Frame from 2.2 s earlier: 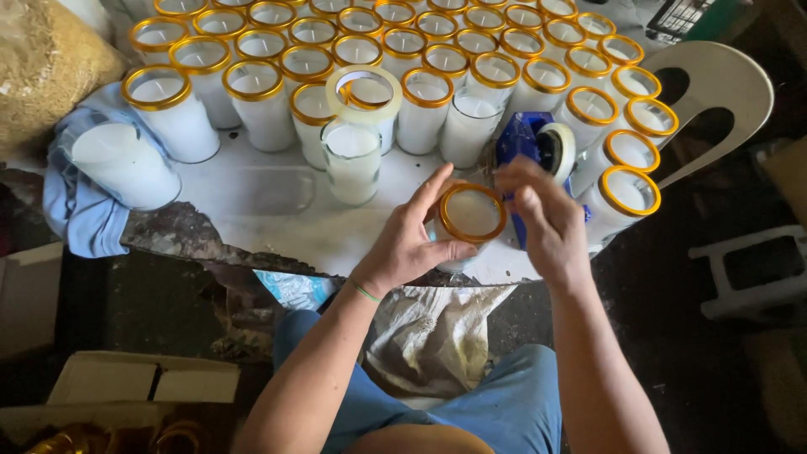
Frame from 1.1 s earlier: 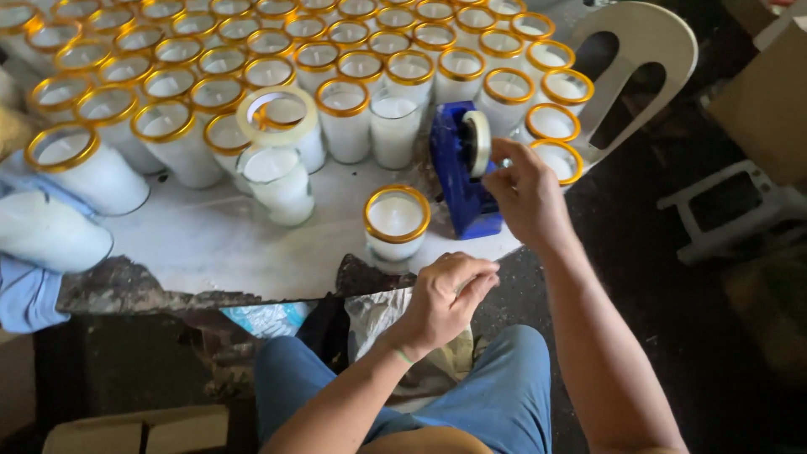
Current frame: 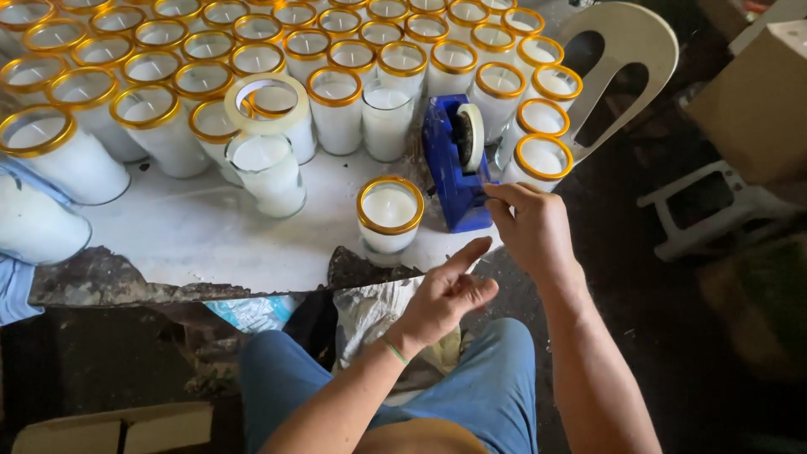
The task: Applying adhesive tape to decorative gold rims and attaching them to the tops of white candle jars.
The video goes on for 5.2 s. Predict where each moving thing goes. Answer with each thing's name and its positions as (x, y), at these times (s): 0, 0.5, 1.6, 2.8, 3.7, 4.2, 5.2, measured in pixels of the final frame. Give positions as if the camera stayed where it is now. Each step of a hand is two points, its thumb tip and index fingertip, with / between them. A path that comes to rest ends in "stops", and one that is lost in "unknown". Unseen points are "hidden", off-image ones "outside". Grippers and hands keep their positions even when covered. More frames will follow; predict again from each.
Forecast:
white candle jar with gold rim: (390, 217) (390, 217) (390, 217) (367, 216) (364, 223) (364, 226) (370, 221)
left hand: (499, 286)/(495, 239) (455, 274)/(452, 243) (355, 187)/(353, 180) (394, 252)/(341, 172) (383, 246)/(373, 177) (377, 268)/(380, 174) (379, 254)/(357, 176)
right hand: (496, 200)/(485, 189) (486, 247)/(474, 210) (468, 264)/(472, 238) (399, 264)/(391, 223) (406, 244)/(406, 232) (385, 224)/(397, 198) (397, 221)/(392, 181)

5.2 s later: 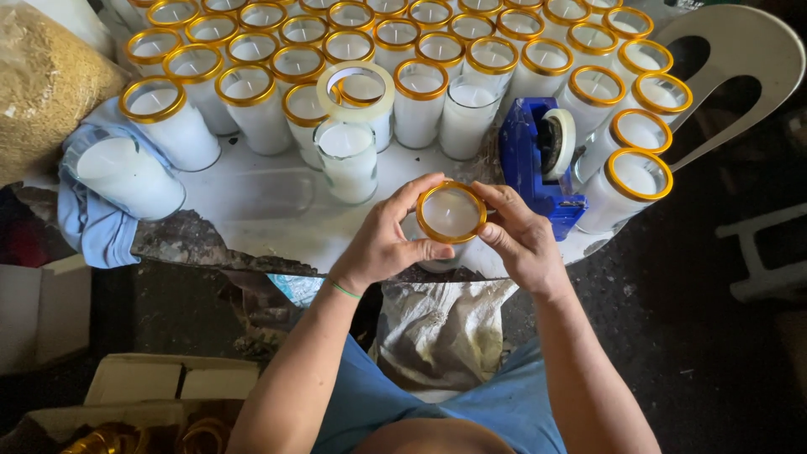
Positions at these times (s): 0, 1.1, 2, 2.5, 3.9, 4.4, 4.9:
white candle jar with gold rim: (448, 222) (449, 225) (449, 225) (449, 225) (436, 223) stops
left hand: (456, 258)/(441, 175) (574, 313)/(586, 269) (533, 312)/(530, 262) (406, 254)/(413, 253) (463, 247)/(411, 181) (459, 261)/(409, 179) (452, 255)/(415, 177)
right hand: (477, 226)/(475, 184) (615, 300)/(614, 288) (560, 246)/(557, 229) (516, 306)/(522, 265) (497, 275)/(513, 292) (451, 242)/(449, 229) (474, 213)/(479, 197)

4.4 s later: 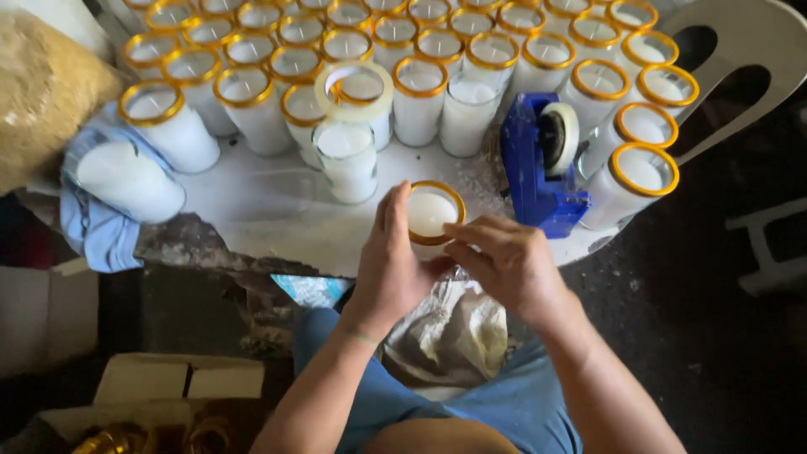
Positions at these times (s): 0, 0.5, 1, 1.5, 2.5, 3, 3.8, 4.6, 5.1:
white candle jar with gold rim: (431, 219) (432, 225) (431, 232) (438, 231) (413, 156) stops
rimless white candle jar: (347, 159) (347, 159) (347, 159) (347, 159) (347, 159) (347, 159) (380, 199) (306, 188) (206, 175)
left hand: (460, 266)/(408, 184) (453, 260)/(414, 182) (429, 274)/(408, 184) (439, 261)/(410, 187) (415, 241)/(393, 203) (359, 213)/(311, 187) (401, 228)/(346, 173) (330, 210)/(267, 177) (171, 205)/(74, 209)
right hand: (451, 247)/(448, 234) (475, 218)/(479, 201) (468, 224)/(472, 203) (425, 281)/(449, 193) (442, 196)/(449, 160) (443, 197)/(442, 163) (421, 198)/(437, 164) (425, 200)/(438, 168) (421, 202)/(439, 171)

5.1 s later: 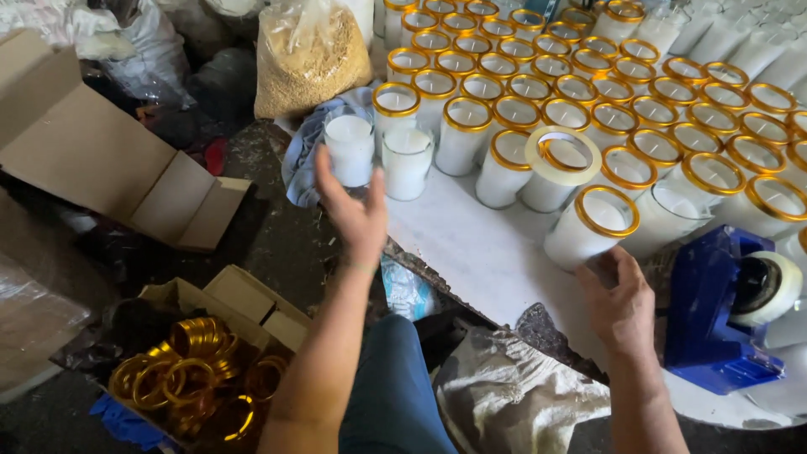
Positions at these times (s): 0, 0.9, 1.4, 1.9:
rimless white candle jar: (349, 149) (512, 249) (552, 259) (570, 263)
left hand: (382, 173)/(326, 146) (530, 285)/(498, 222) (559, 296)/(537, 234) (554, 298)/(524, 243)
right hand: (576, 269)/(606, 249) (589, 273)/(625, 249) (633, 279)/(645, 256) (546, 434)/(544, 425)

